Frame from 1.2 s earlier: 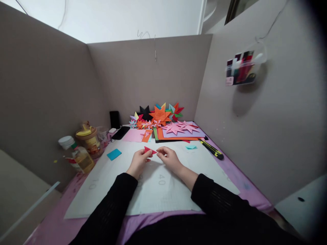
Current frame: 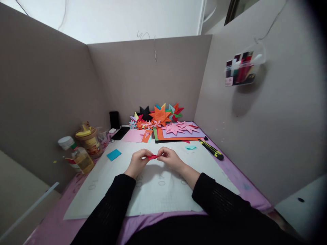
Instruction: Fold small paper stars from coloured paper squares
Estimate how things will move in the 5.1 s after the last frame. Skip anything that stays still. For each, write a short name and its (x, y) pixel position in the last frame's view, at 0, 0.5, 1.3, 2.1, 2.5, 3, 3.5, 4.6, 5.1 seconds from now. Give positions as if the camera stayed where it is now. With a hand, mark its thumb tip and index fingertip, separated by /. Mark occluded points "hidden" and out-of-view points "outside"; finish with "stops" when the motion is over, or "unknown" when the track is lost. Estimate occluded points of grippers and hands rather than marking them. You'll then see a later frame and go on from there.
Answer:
small red folded paper: (152, 157) (152, 153) (152, 154) (148, 154) (151, 151) (150, 156) (151, 155) (150, 154) (153, 150)
left hand: (153, 157)/(152, 158) (155, 156)/(151, 152) (157, 156)/(154, 153) (154, 153)/(150, 149) (154, 153)/(149, 145) (154, 156)/(153, 155) (155, 156)/(154, 155) (154, 153)/(155, 155) (153, 153)/(151, 155)

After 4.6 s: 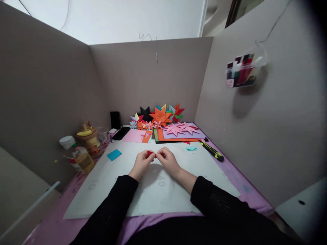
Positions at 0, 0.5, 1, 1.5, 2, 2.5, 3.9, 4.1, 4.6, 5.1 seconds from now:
small red folded paper: (151, 154) (153, 150) (159, 152) (159, 156) (156, 156) (155, 157) (159, 153) (159, 153) (160, 153) (162, 153)
right hand: (158, 154)/(158, 157) (155, 156)/(158, 158) (157, 156)/(158, 154) (159, 155)/(159, 156) (159, 154)/(159, 155) (157, 157)/(156, 156) (159, 153)/(157, 151) (159, 154)/(156, 150) (158, 155)/(156, 149) (159, 155)/(159, 148)

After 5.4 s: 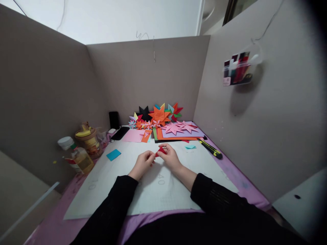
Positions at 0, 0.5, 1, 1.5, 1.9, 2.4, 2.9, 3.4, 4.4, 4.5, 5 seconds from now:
small red folded paper: (161, 152) (160, 152) (161, 152) (161, 151) (161, 150) (158, 146) (154, 150) (153, 156) (155, 153) (156, 151) (156, 150)
left hand: (155, 155)/(155, 159) (156, 156)/(155, 158) (155, 155)/(155, 158) (155, 156)/(155, 159) (155, 156)/(155, 159) (154, 153)/(155, 157) (155, 154)/(153, 150) (153, 153)/(151, 152) (154, 154)/(156, 151) (154, 155)/(156, 151) (154, 153)/(153, 154)
right hand: (159, 153)/(159, 147) (158, 154)/(157, 147) (157, 154)/(157, 147) (160, 151)/(162, 145) (159, 152)/(161, 145) (158, 151)/(161, 145) (158, 153)/(159, 147) (157, 156)/(156, 154) (157, 155)/(157, 153) stops

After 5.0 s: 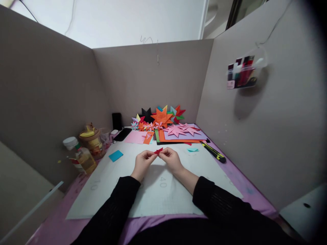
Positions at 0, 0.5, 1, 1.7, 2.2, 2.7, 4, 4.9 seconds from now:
small red folded paper: (158, 152) (158, 153) (158, 154) (158, 159) (160, 159) (156, 159) (160, 160) (158, 156)
left hand: (156, 155)/(155, 156) (154, 153)/(152, 151) (157, 156)/(157, 159) (158, 157)/(157, 161) (157, 158)/(158, 162) (155, 156)/(154, 157) stops
right hand: (159, 154)/(161, 154) (161, 153)/(167, 149) (160, 155)/(166, 151) (159, 157)/(163, 153) (161, 154)/(165, 151) (159, 161)/(157, 155) (160, 154)/(160, 154) (159, 155)/(159, 155)

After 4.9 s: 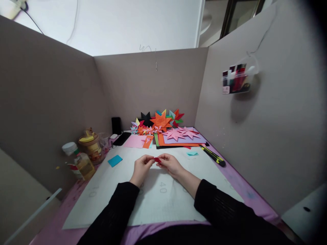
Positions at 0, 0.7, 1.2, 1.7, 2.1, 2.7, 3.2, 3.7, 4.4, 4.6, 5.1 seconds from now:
left hand: (154, 160)/(154, 159) (155, 161)/(157, 161) (156, 161)/(157, 161) (156, 163)/(158, 163) (157, 162)/(158, 163) (152, 156)/(153, 158) (156, 159)/(157, 160) (157, 160)/(158, 161) (157, 161)/(158, 167) (156, 161)/(156, 166) (155, 160)/(155, 165)
right hand: (158, 159)/(159, 159) (160, 160)/(159, 161) (159, 160)/(159, 161) (160, 162)/(159, 164) (160, 162)/(159, 162) (159, 161)/(158, 159) (159, 159)/(158, 160) (160, 159)/(162, 154) (160, 159)/(162, 154) (161, 157)/(163, 154) (157, 162)/(160, 154)

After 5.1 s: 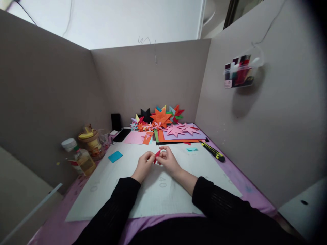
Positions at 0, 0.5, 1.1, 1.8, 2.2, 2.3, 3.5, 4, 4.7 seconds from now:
right hand: (157, 158)/(160, 150) (158, 157)/(161, 150) (159, 154)/(158, 155) (160, 154)/(159, 156) (159, 155)/(158, 155) (159, 156)/(158, 155) (161, 154)/(161, 157) (159, 156)/(159, 160) (157, 157)/(158, 160)

